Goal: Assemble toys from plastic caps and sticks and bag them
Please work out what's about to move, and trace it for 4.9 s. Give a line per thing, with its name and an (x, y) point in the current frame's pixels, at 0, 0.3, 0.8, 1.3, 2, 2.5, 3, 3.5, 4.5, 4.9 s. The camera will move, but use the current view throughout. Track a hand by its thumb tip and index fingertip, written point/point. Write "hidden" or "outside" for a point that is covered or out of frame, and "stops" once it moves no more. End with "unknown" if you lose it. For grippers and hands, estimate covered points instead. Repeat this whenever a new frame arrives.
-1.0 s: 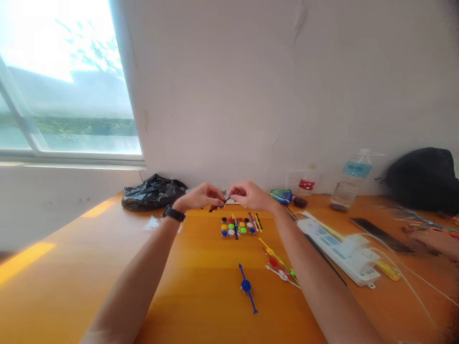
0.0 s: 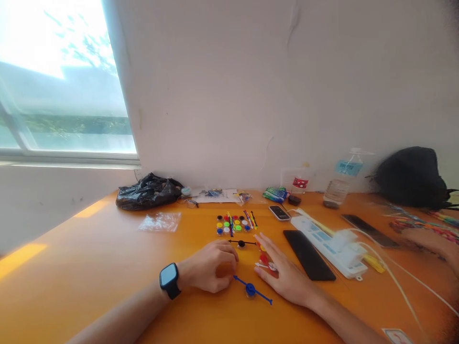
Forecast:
black cap-and-stick spinner: (242, 244) hidden hidden hidden hidden hidden hidden hidden (216, 263) (217, 266)
blue cap-and-stick spinner: (250, 289) (250, 289) (244, 286) (234, 268) (231, 261) (231, 260) (231, 262) (231, 262) (223, 263) hidden
green cap-and-stick spinner: (266, 265) (257, 263) (242, 260) (251, 267) (265, 277) (254, 251) (249, 242) (231, 250) (231, 254) (230, 256)
red cap-and-stick spinner: (264, 258) (244, 259) (232, 260) (230, 257) (226, 254) (223, 257) (222, 259) (222, 260) hidden hidden
white cap-and-stick spinner: (273, 267) (252, 266) (237, 267) (237, 263) (237, 257) (239, 262) (239, 265) hidden hidden hidden
left hand: (233, 283)/(237, 278) (247, 312)/(251, 246) (226, 277)/(235, 237) (235, 256)/(236, 236) (237, 272)/(239, 247) (236, 269)/(237, 257) (239, 272)/(238, 259) (238, 271)/(239, 240) (225, 235)/(227, 232) (179, 212)/(185, 208)
right hand: (259, 270)/(257, 238) (242, 270)/(233, 252) (244, 297)/(226, 245) (226, 283)/(223, 232) (247, 278)/(239, 231) (256, 256)/(251, 251) (251, 238)/(251, 241) (236, 280)/(227, 243) (229, 267)/(220, 261) (232, 260)/(228, 262)

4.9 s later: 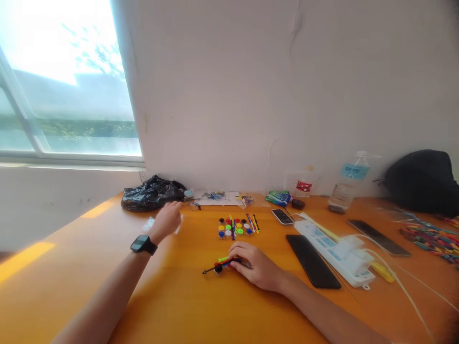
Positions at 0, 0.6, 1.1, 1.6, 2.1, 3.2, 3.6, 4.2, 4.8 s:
green cap-and-stick spinner: (231, 258) (238, 254) (239, 255) (239, 256) (238, 257) (240, 257) (234, 254) stops
clear zip bag: (163, 225) (172, 235) (170, 239) (177, 250) (186, 248) (179, 201) (193, 206) (206, 212) (197, 209)
left hand: (182, 213)/(187, 209) (192, 239)/(194, 222) (183, 234)/(182, 214) (182, 240)/(185, 218) (181, 229)/(185, 223) (171, 208)/(181, 202) (187, 215)/(199, 215) (194, 215)/(199, 217) (196, 223)/(201, 201)
right hand: (232, 263)/(229, 264) (237, 259)/(237, 265) (238, 260)/(238, 264) (238, 261)/(237, 264) (238, 261)/(237, 264) (236, 264)/(236, 266) (235, 253)/(229, 242) (218, 220)/(211, 222) (202, 210)/(196, 214)

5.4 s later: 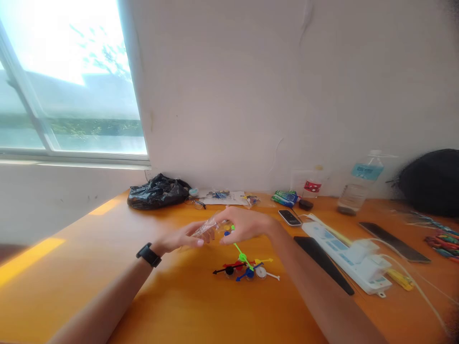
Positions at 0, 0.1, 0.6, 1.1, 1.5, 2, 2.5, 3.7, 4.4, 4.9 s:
green cap-and-stick spinner: (242, 257) (242, 257) (242, 257) (242, 257) (242, 257) (242, 257) (242, 257) hidden (216, 223) (195, 229)
red cap-and-stick spinner: (239, 265) (239, 265) (239, 265) (239, 265) (239, 265) (239, 265) (239, 265) (232, 223) (212, 228) hidden
clear zip bag: (209, 230) (210, 230) (207, 226) (204, 232) (201, 237) (202, 239) (196, 227) (203, 225) (208, 230) (199, 224)
left hand: (205, 244)/(217, 235) (206, 241)/(217, 235) (200, 235)/(220, 228) (199, 229)/(215, 235) (202, 245)/(220, 239) (206, 255)/(220, 236) (200, 245)/(205, 229) (206, 233)/(208, 213) (214, 237)/(215, 218) (209, 226)/(208, 211)
right hand: (225, 241)/(211, 240) (221, 242)/(210, 242) (224, 220)/(217, 224) (217, 233)/(209, 231) (215, 260)/(202, 254) (208, 283)/(189, 253) (225, 233)/(225, 227) (237, 229)/(232, 229) (218, 227)/(213, 227) (222, 231)/(218, 233)

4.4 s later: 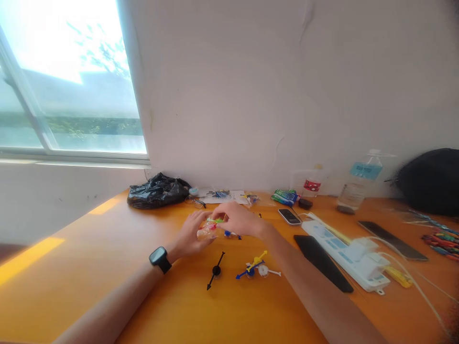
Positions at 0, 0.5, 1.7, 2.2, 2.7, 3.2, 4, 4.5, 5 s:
black cap-and-stick spinner: (217, 271) (217, 271) (207, 226) (204, 229) (203, 229) (203, 230) hidden hidden hidden
blue cap-and-stick spinner: (251, 271) (251, 271) (251, 271) (248, 268) (234, 244) (229, 196) hidden hidden hidden
green cap-and-stick spinner: (217, 222) (196, 228) (199, 230) (198, 231) (198, 230) hidden hidden hidden (223, 258)
red cap-and-stick spinner: (213, 227) hidden hidden hidden hidden hidden hidden hidden (233, 252)
white cap-and-stick spinner: (263, 270) (263, 270) (263, 270) (263, 270) (241, 257) (223, 204) (225, 225) (226, 241) (229, 252)
yellow cap-and-stick spinner: (257, 260) (257, 260) (257, 260) (256, 261) (241, 252) (227, 201) (204, 223) hidden hidden
clear zip bag: (209, 229) (200, 223) (202, 226) (204, 225) (203, 225) (203, 225) (202, 224) (225, 235) (226, 245)
left hand: (215, 236)/(216, 217) (210, 225)/(208, 210) (210, 229)/(211, 212) (209, 228)/(210, 212) (210, 228)/(210, 213) (211, 231)/(213, 214) (209, 228)/(210, 211) unknown
right hand: (219, 226)/(214, 226) (223, 230)/(219, 232) (220, 214)/(214, 215) (258, 281)/(248, 265) (232, 250)/(231, 244) (230, 192)/(231, 191) (213, 219)/(212, 216) (224, 212)/(224, 215) (225, 201)/(222, 203)

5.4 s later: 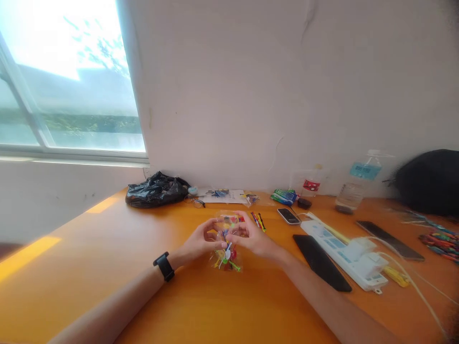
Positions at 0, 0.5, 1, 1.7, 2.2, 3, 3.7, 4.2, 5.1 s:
green cap-and-stick spinner: (225, 261) (228, 266) (232, 262) (226, 268) (237, 261) (226, 276) (223, 260) (220, 268) (224, 281)
red cap-and-stick spinner: (233, 254) (237, 260) (241, 258) (235, 267) (246, 259) (235, 270) (231, 253) (228, 259) (233, 274)
white cap-and-stick spinner: (228, 253) (231, 257) (235, 253) (232, 260) (241, 256) (229, 267) (226, 252) (222, 259) (227, 272)
yellow cap-and-stick spinner: hidden (223, 257) (226, 254) (222, 259) (232, 256) (221, 268) (218, 256) (214, 263) (218, 274)
clear zip bag: (227, 247) (230, 254) (232, 251) (228, 258) (238, 250) (227, 261) (222, 247) (220, 255) (224, 266)
left hand: (227, 245)/(229, 222) (229, 235)/(228, 240) (227, 240)/(226, 242) (229, 242)/(226, 241) (231, 253)/(229, 256) (227, 235)/(223, 247) (216, 223)/(214, 231) (220, 223)/(215, 233) (224, 233)/(224, 231)
right hand: (229, 237)/(232, 215) (234, 232)/(233, 233) (237, 229)/(242, 234) (238, 227)/(240, 238) (248, 217)/(247, 223) (242, 225)/(238, 224) (233, 243)/(231, 240) (229, 249)/(232, 252) (236, 231)/(235, 232)

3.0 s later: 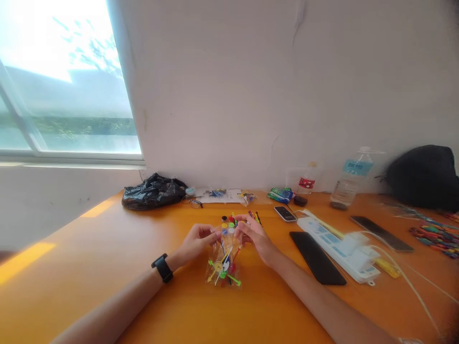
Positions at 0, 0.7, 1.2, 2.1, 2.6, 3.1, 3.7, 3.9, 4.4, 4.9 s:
green cap-and-stick spinner: (223, 274) (220, 258) (217, 266) (221, 279) (221, 275) (223, 277) (220, 275) (220, 276) (221, 274) (223, 273)
red cap-and-stick spinner: (232, 268) (228, 252) (225, 258) (230, 272) (231, 268) (232, 270) (229, 269) (230, 270) (231, 268) (232, 265)
white cap-and-stick spinner: (226, 266) (223, 251) (219, 258) (224, 270) (224, 266) stops
yellow cap-and-stick spinner: (218, 267) (215, 255) (211, 262) (216, 272) (216, 268) (218, 269) (215, 268) (215, 269) (216, 267) (218, 265)
clear zip bag: (224, 260) (219, 246) (217, 254) (221, 264) (221, 260) stops
left hand: (223, 234)/(220, 246) (213, 223)/(210, 230) (216, 223)/(212, 232) (221, 232)/(221, 231) (216, 229)/(217, 232) (221, 233)/(220, 227) (220, 233)/(217, 236) (222, 234)/(219, 231) (221, 234)/(222, 233) (221, 233)/(221, 237)
right hand: (238, 224)/(234, 222) (230, 242)/(228, 239) (226, 248)/(229, 250) (232, 230)/(231, 231) (238, 229)/(231, 233) (233, 232)/(231, 227) (234, 233)/(232, 235) (232, 230)/(231, 232) (231, 235)/(228, 233) (235, 233)/(229, 233)

